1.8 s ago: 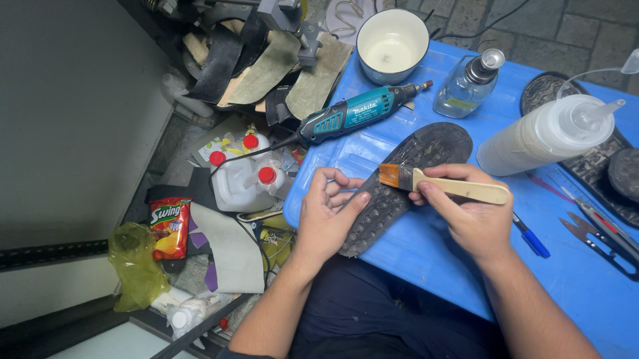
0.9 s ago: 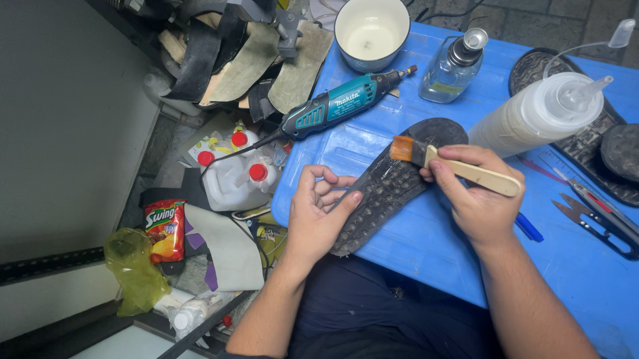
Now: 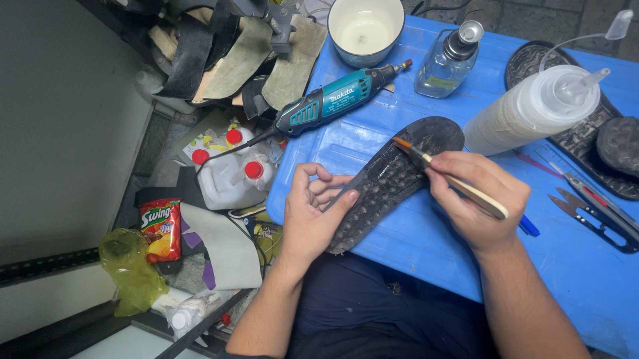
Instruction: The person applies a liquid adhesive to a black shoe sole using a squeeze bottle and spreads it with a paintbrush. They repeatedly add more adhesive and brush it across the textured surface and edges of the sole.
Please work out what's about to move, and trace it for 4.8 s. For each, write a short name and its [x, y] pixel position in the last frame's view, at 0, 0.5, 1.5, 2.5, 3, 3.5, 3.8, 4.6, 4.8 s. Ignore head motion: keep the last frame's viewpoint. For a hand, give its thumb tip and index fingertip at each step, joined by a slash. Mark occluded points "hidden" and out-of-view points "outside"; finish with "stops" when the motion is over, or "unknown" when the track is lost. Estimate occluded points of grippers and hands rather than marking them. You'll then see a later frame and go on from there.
black shoe sole: [391, 181] [392, 180] [394, 180] [395, 178] [396, 177] [390, 172] [375, 138] [354, 170] [340, 165]
wooden-handled paintbrush: [450, 177] [443, 181] [454, 180] [442, 190] [443, 194] [486, 172] [561, 194] [463, 134] [451, 136]
left hand: [352, 193]/[329, 179] [355, 192]/[330, 179] [355, 195]/[330, 181] [354, 194]/[329, 181] [356, 195]/[330, 183] [353, 194]/[328, 182] [365, 188]/[334, 177] [307, 204]/[288, 165] [297, 199]/[284, 183]
right hand: [431, 168]/[440, 161] [424, 174]/[432, 166] [436, 166]/[444, 159] [425, 180]/[432, 175] [426, 182]/[435, 175] [475, 159]/[477, 154] [529, 156]/[506, 151] [433, 151]/[430, 128] [412, 150]/[414, 109]

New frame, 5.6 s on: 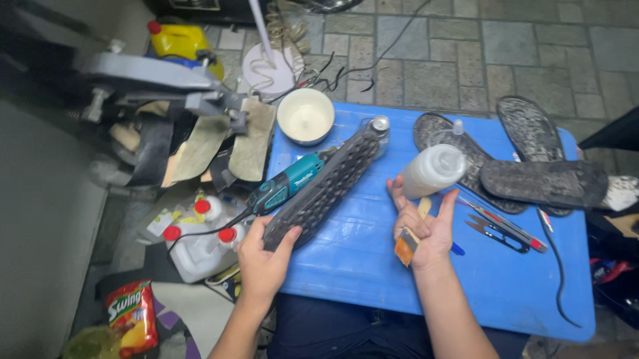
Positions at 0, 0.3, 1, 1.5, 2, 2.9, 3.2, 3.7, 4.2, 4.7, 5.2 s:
black shoe sole: [326, 186] [376, 195] [427, 219] [438, 219] [438, 215] [442, 217] [441, 219] [436, 221] [411, 217] [409, 222] [412, 223]
wooden-handled paintbrush: [412, 232] [448, 227] [490, 268] [506, 281] [500, 279] [503, 276] [509, 271] [516, 269] [473, 248] [469, 252] [472, 278]
translucent squeeze bottle: [432, 172] [484, 191] [509, 239] [524, 251] [516, 248] [521, 245] [532, 241] [544, 241] [502, 206] [511, 200] [511, 211]
left hand: [295, 229]/[284, 225] [340, 233]/[327, 225] [396, 261]/[384, 256] [407, 259]/[396, 254] [407, 257]/[396, 252] [412, 257]/[398, 253] [411, 259]/[398, 255] [408, 261]/[394, 258] [385, 256]/[373, 252] [382, 260]/[370, 257] [384, 262]/[371, 260]
right hand: [464, 188]/[391, 182] [501, 199]/[462, 181] [519, 260]/[476, 216] [521, 271]/[492, 228] [513, 265]/[491, 229] [520, 258]/[506, 234] [532, 254]/[514, 232] [550, 252]/[528, 232] [534, 217]/[485, 197] [519, 221]/[465, 208] [522, 272]/[483, 256]

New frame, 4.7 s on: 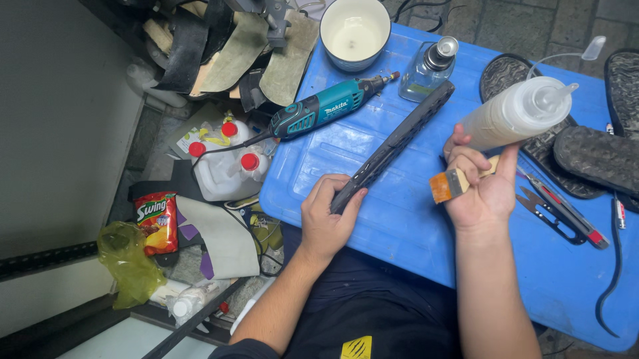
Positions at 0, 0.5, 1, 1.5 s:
wooden-handled paintbrush: [464, 178] [460, 201] [425, 201] [422, 203]
right hand: [523, 138]/[461, 129] [517, 189]/[473, 175] [432, 205]/[430, 196] [429, 205]/[426, 195]

